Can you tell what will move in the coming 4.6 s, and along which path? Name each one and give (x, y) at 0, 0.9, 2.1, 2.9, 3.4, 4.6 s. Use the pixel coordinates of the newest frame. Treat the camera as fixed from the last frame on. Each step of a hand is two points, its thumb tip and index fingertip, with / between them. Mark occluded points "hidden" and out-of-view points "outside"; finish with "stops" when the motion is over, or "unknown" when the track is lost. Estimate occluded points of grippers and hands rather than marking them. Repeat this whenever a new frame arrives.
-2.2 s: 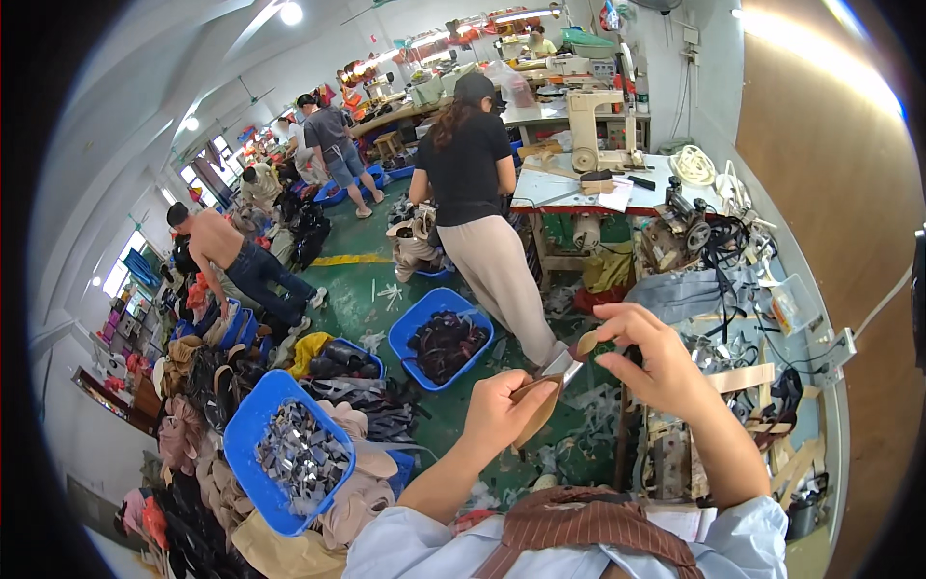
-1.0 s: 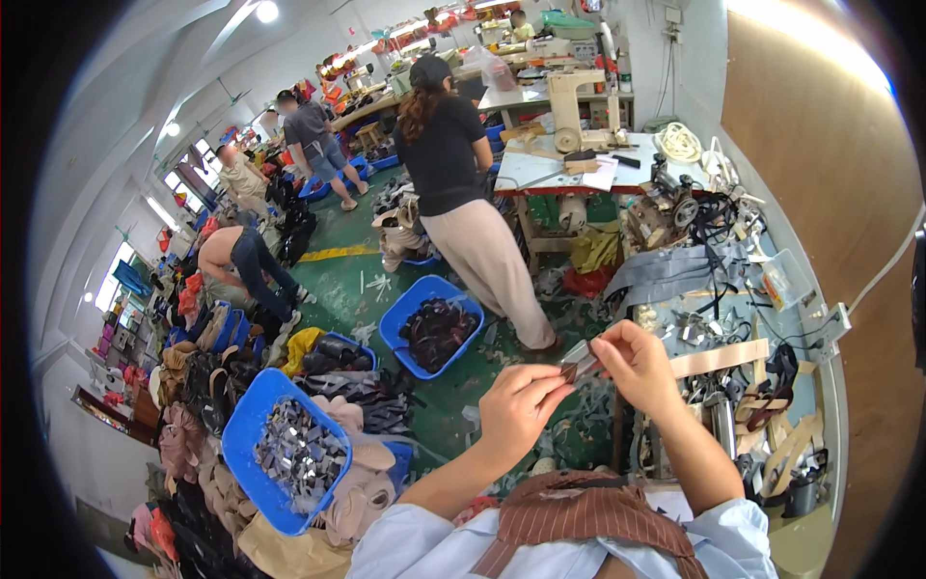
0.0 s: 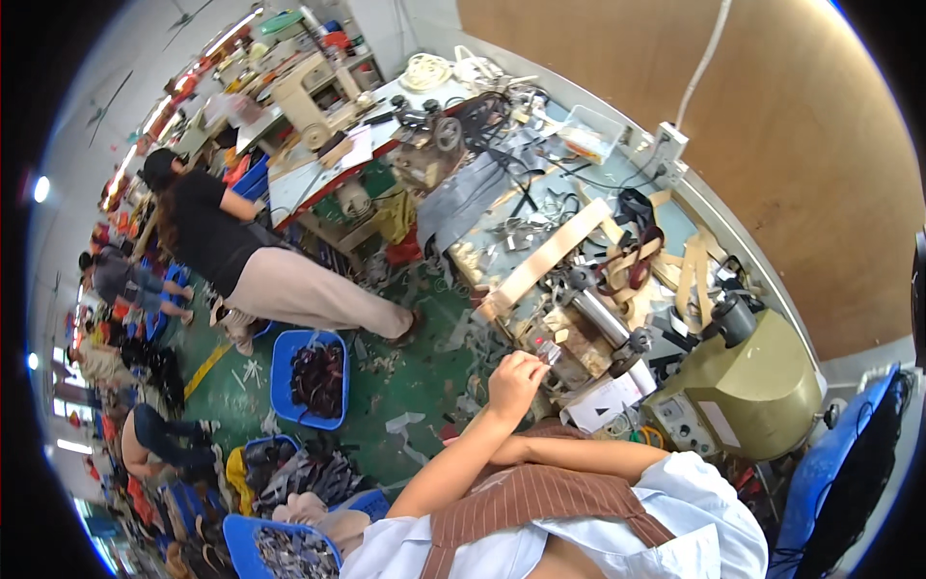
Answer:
pointed tan and maroon strap: (541, 359) (524, 397) (640, 264) (640, 264) (640, 264) hidden
long wide tan strap with maroon end: (638, 304) (638, 304) hidden (636, 329) (621, 399) (389, 577)
left hand: (545, 367)/(539, 366) (485, 437)/(493, 444) (466, 429)/(459, 422) (449, 438)/(436, 424) (504, 467)/(490, 457) outside
right hand: (461, 452)/(446, 446) (517, 393)/(496, 394) (578, 264)/(578, 273) (631, 368)/(625, 373) (650, 372)/(635, 362) (308, 530)/(311, 533)

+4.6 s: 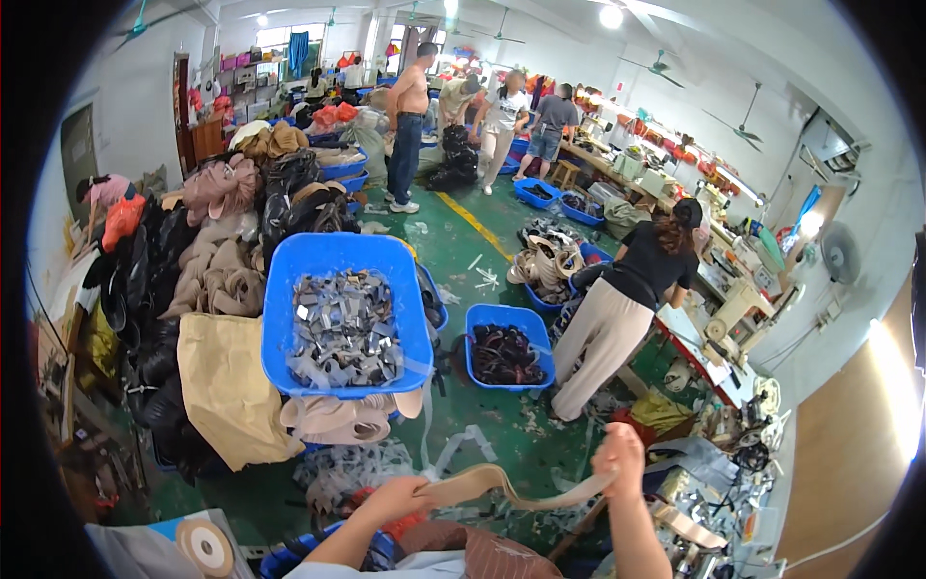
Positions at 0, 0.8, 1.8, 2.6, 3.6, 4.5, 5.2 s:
long wide tan strap with maroon end: (509, 492) (572, 473) (568, 493) (582, 478) (566, 455) (581, 446) (578, 445)
left hand: (436, 508)/(433, 495) (574, 491)/(581, 469) (561, 486)/(566, 479) (573, 491)/(572, 487) (569, 426)/(573, 419) (584, 437)/(586, 430) (583, 436)/(585, 431)
right hand: (627, 428)/(616, 429) (563, 500)/(554, 486) (582, 493)/(563, 487) (569, 503)/(588, 467) (582, 434)/(579, 404) (585, 445)/(602, 409) (584, 448)/(602, 412)

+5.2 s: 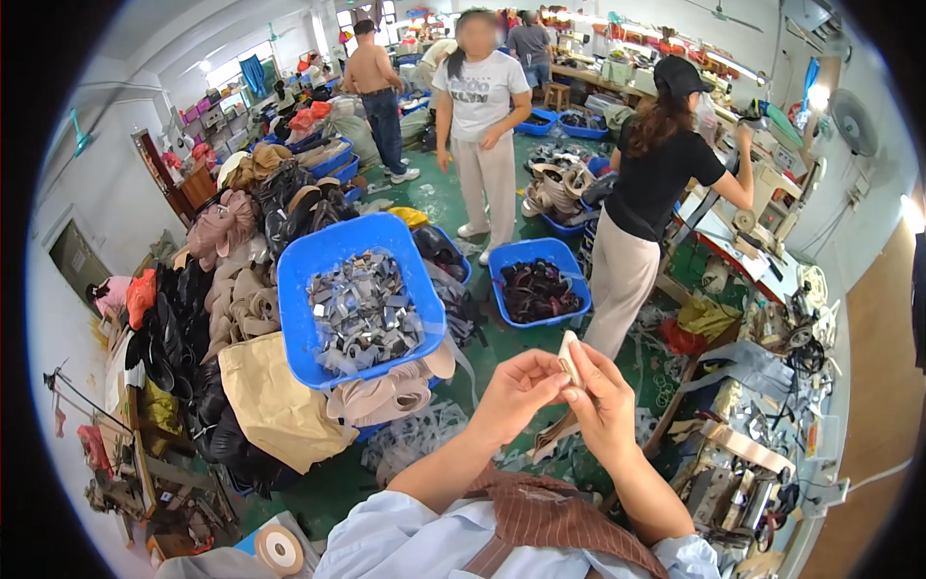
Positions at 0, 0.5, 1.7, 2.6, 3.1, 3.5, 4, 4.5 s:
long wide tan strap with maroon end: (567, 385) (576, 376) (584, 380) (591, 382) (564, 384) (560, 386) (560, 411) (576, 417)
left hand: (561, 377)/(565, 370) (562, 375)/(567, 368) (575, 378)/(578, 370) (584, 383)/(585, 380) (570, 401)/(565, 395) (562, 406)/(560, 398) (556, 430)/(553, 421) (585, 431)/(575, 378)
right hand: (565, 390)/(576, 347) (566, 391)/(580, 347) (577, 392)/(591, 348) (590, 394)/(600, 358) (576, 401)/(575, 374) (573, 403)/(568, 375) (556, 415)/(550, 391) (566, 420)/(582, 391)

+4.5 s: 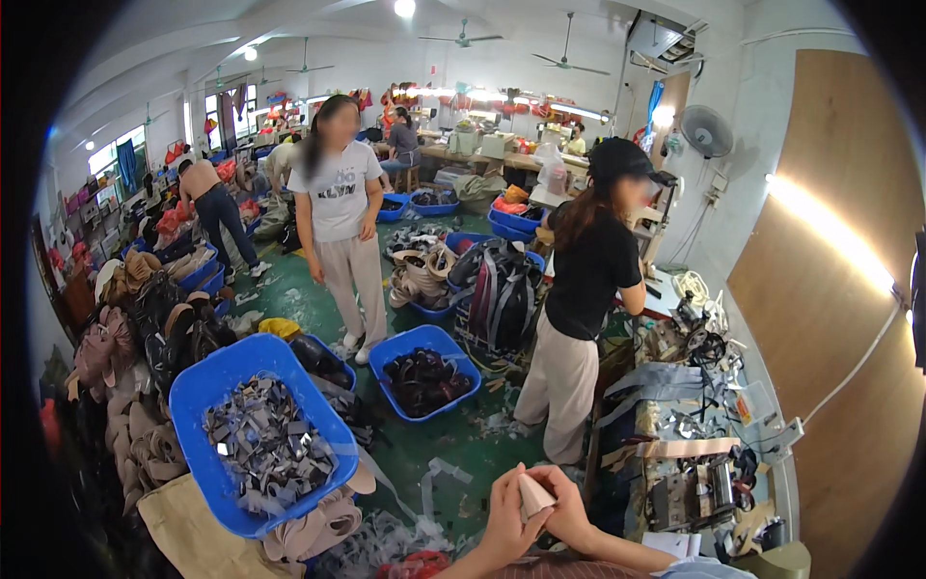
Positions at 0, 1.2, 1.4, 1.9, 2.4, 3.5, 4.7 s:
long wide tan strap with maroon end: (534, 499) (551, 478) (558, 496) (525, 475) (533, 469) (482, 482) (451, 468)
left hand: (549, 508)/(520, 468) (475, 561)/(462, 501) (455, 542)/(429, 484) (528, 488)/(572, 459) (539, 480)/(572, 463) (454, 446)/(492, 433) (448, 447)/(473, 418)
right hand: (525, 504)/(528, 475) (619, 409)/(616, 392) (577, 450)/(572, 430) (530, 543)/(511, 541) (554, 455)/(537, 422) (541, 487)/(525, 486) (485, 417)/(484, 410)

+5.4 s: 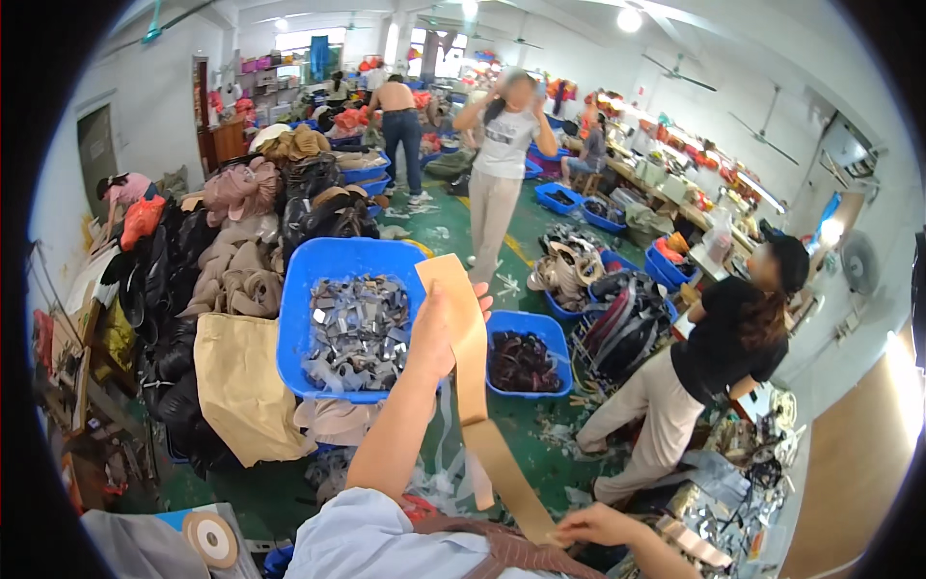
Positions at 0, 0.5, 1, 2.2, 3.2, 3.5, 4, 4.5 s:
long wide tan strap with maroon end: (475, 405) (514, 440) (553, 433) (568, 444) (564, 418) (578, 437) (581, 466) (494, 403)
left hand: (436, 285)/(470, 284) (535, 372)/(551, 357) (581, 398)/(597, 380) (571, 399)/(607, 384) (580, 345)/(615, 353) (593, 409)/(616, 372) (604, 411)/(624, 408) (424, 238)/(460, 240)
right hand: (569, 533)/(562, 527) (587, 461)/(588, 450) (594, 373)/(595, 372) (602, 425)/(610, 419) (602, 393)/(601, 384) (602, 395)/(603, 387) (619, 413)/(629, 404) (617, 523)/(618, 513)

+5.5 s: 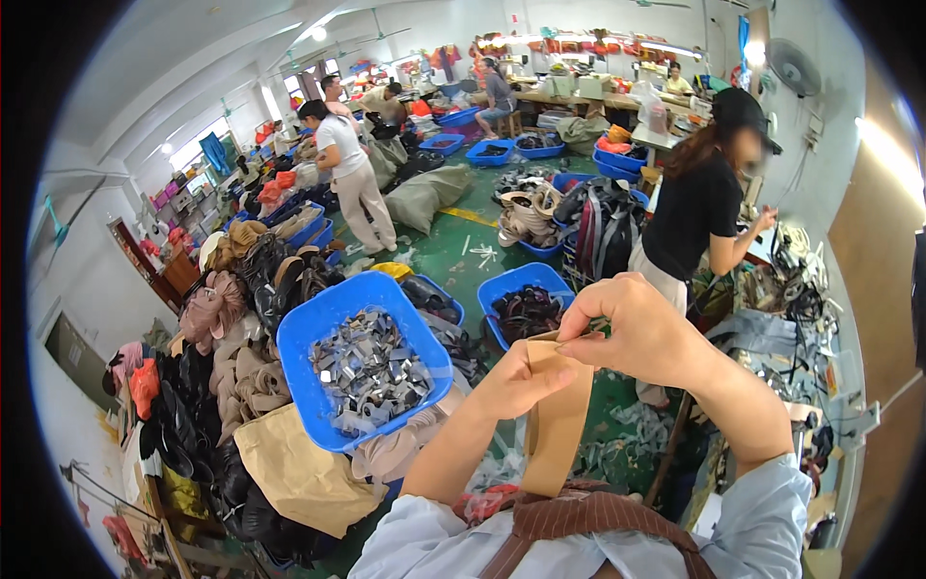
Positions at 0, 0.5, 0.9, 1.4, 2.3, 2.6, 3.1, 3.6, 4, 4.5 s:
long wide tan strap with maroon end: (557, 413) (633, 413) (655, 446) (667, 438) (585, 409) (558, 414) (550, 429) (551, 440) (569, 421) (600, 396)
green-handled scissors: hidden hidden (745, 553) (683, 576) (632, 411) (604, 405) (633, 410) (632, 436) (675, 462) hidden
left hand: (571, 376)/(592, 350) (632, 370)/(651, 359) (678, 427)/(673, 433) (687, 421)/(683, 422) (603, 385)/(603, 375) (575, 381)/(575, 373) (572, 423)/(573, 415) (575, 446)/(572, 437) (586, 405)/(585, 389) (607, 366)/(601, 362)
right hand: (576, 342)/(578, 336) (650, 352)/(654, 353) (702, 446)/(713, 439) (701, 576)/outside (613, 449)/(616, 390) (585, 428)/(584, 402) (636, 448)/(603, 413) (622, 462)/(620, 439) (660, 478)/(675, 458) (678, 519)/(697, 503)

